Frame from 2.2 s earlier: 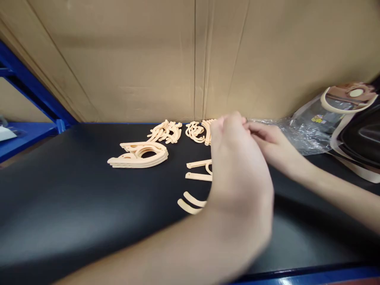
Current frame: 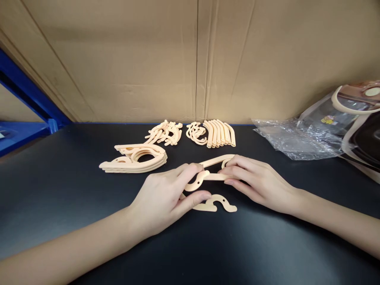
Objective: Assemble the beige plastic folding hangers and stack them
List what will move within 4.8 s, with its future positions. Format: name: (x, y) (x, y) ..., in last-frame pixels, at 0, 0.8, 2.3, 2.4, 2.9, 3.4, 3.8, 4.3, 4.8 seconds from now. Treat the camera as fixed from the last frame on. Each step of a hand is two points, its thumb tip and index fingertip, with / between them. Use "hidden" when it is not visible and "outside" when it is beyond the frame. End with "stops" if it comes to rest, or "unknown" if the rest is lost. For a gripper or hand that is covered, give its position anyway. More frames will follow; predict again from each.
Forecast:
beige folding hanger body: (224, 167) (229, 159) (231, 164) (231, 165) (231, 164) (229, 166) (228, 166) stops
beige hanger extension arm: (191, 186) (195, 177) (196, 189) (196, 189) (198, 186) (199, 186) (200, 185) hidden hidden
left hand: (206, 187)/(202, 177) (201, 178)/(189, 191) (213, 196)/(190, 192) (212, 197)/(189, 192) (211, 194)/(189, 192) (209, 194)/(186, 190) (208, 192)/(185, 190) (207, 190)/(185, 191) (206, 190)/(186, 191)
right hand: (228, 181)/(221, 179) (228, 176)/(220, 173) (229, 182)/(221, 181) (229, 183)/(222, 181) (229, 184)/(225, 179) (228, 184)/(224, 181) (227, 185)/(223, 182) (227, 185)/(222, 184) (225, 186)/(223, 189)

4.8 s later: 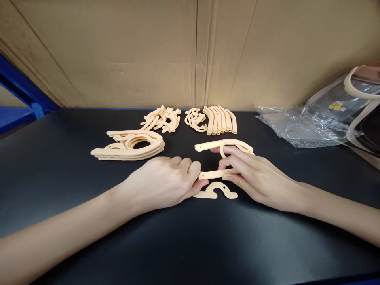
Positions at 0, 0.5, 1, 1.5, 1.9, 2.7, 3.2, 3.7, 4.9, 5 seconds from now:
beige folding hanger body: (227, 156) (229, 155) (237, 151) (233, 158) (224, 167) (215, 167) (216, 164) (216, 166) (210, 171) (210, 172)
beige hanger extension arm: hidden hidden (182, 144) (206, 158) (202, 164) (180, 179) hidden hidden (206, 148) (206, 148)
left hand: (205, 177)/(184, 179) (200, 173)/(187, 176) (192, 172)/(206, 166) (206, 189)/(199, 186) (208, 197)/(194, 189) (190, 187)/(205, 183) (202, 187)/(201, 176) (188, 161)/(203, 157) (205, 180)/(207, 163) (205, 181)/(205, 163)
right hand: (225, 174)/(222, 176) (226, 173)/(222, 172) (246, 159)/(225, 152) (237, 162)/(229, 126) (233, 167)/(217, 163) (232, 170)/(220, 169) (235, 166)/(223, 167) (237, 176)/(224, 175) (221, 194)/(216, 177) (221, 197)/(217, 177)

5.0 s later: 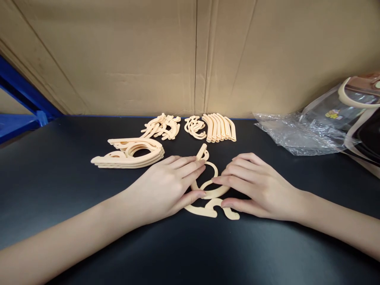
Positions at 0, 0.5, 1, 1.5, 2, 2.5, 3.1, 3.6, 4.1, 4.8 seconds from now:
beige folding hanger body: (209, 180) (202, 180) (192, 186) (187, 187) (201, 188) (189, 179) (187, 179) (188, 180) (189, 181) (190, 183)
beige hanger extension arm: (205, 156) (197, 156) (194, 162) (201, 170) hidden hidden hidden hidden hidden hidden
beige hanger extension arm: (210, 209) (239, 204) (250, 179) (239, 179) (241, 171) (233, 176) (234, 183) (234, 187) (238, 190) (240, 197)
left hand: (205, 190)/(204, 171) (203, 190)/(200, 174) (185, 170)/(193, 173) (185, 175)/(197, 177) (208, 196)/(213, 183) (211, 196)/(205, 202) (210, 193)/(207, 195) (211, 195)/(207, 198) (211, 197)/(210, 198) (211, 201)/(208, 202)
right hand: (220, 207)/(216, 186) (233, 189)/(230, 199) (233, 180)/(244, 177) (232, 181)/(231, 184) (237, 177)/(237, 180) (234, 180)/(224, 183) (227, 191)/(221, 188) (228, 191)/(224, 185) (227, 197)/(224, 183) (228, 206)/(226, 186)

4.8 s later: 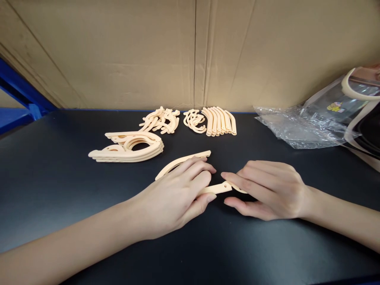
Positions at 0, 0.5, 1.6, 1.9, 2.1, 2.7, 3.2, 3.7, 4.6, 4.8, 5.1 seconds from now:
beige folding hanger body: (189, 177) (189, 176) (190, 178) (191, 179) (191, 179) (196, 185) (194, 184) (193, 185) (210, 182) (211, 185) (214, 183)
beige hanger extension arm: hidden hidden hidden hidden hidden (205, 161) (201, 155) (193, 150) (203, 163) (201, 167) (196, 177)
beige hanger extension arm: (240, 189) (243, 189) (243, 194) (241, 196) (241, 195) (225, 172) (225, 175) (218, 218) (219, 171) (218, 171) (214, 166)
left hand: (211, 194)/(208, 195) (211, 193)/(206, 196) (210, 196)/(206, 198) (211, 197)/(209, 198) (210, 198)/(207, 200) (198, 178)/(202, 177) (203, 177)/(201, 169) (182, 162)/(196, 158) (188, 169)/(204, 155) (188, 174)/(207, 157) (191, 186)/(216, 161)
right hand: (227, 198)/(225, 179) (228, 190)/(228, 186) (229, 192)/(228, 189) (231, 193)/(227, 188) (228, 199)/(230, 193) (237, 195)/(223, 202) (227, 192)/(225, 182) (234, 238)/(225, 235) (231, 167)/(225, 163) (229, 173)/(225, 167) (225, 190)/(214, 166)

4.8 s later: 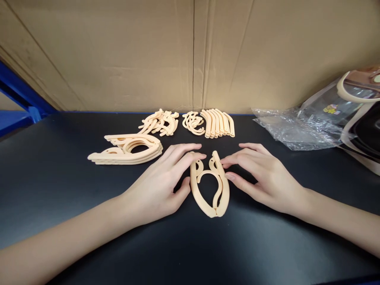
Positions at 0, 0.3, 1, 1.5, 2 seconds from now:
beige folding hanger body: (210, 187) (213, 185) (214, 181) (206, 166) (177, 138)
beige hanger extension arm: (199, 169) (195, 179) (195, 183) (192, 173) (156, 147)
beige hanger extension arm: (216, 173) (213, 168) (210, 168) (202, 154) (166, 128)
left hand: (187, 175)/(205, 159) (190, 188)/(214, 163) (202, 197)/(214, 162) (195, 177)/(203, 148) (171, 154)/(185, 121)
right hand: (227, 175)/(223, 169) (223, 192)/(212, 168) (220, 215)/(208, 159) (227, 165)/(223, 163) (235, 155)/(224, 154)

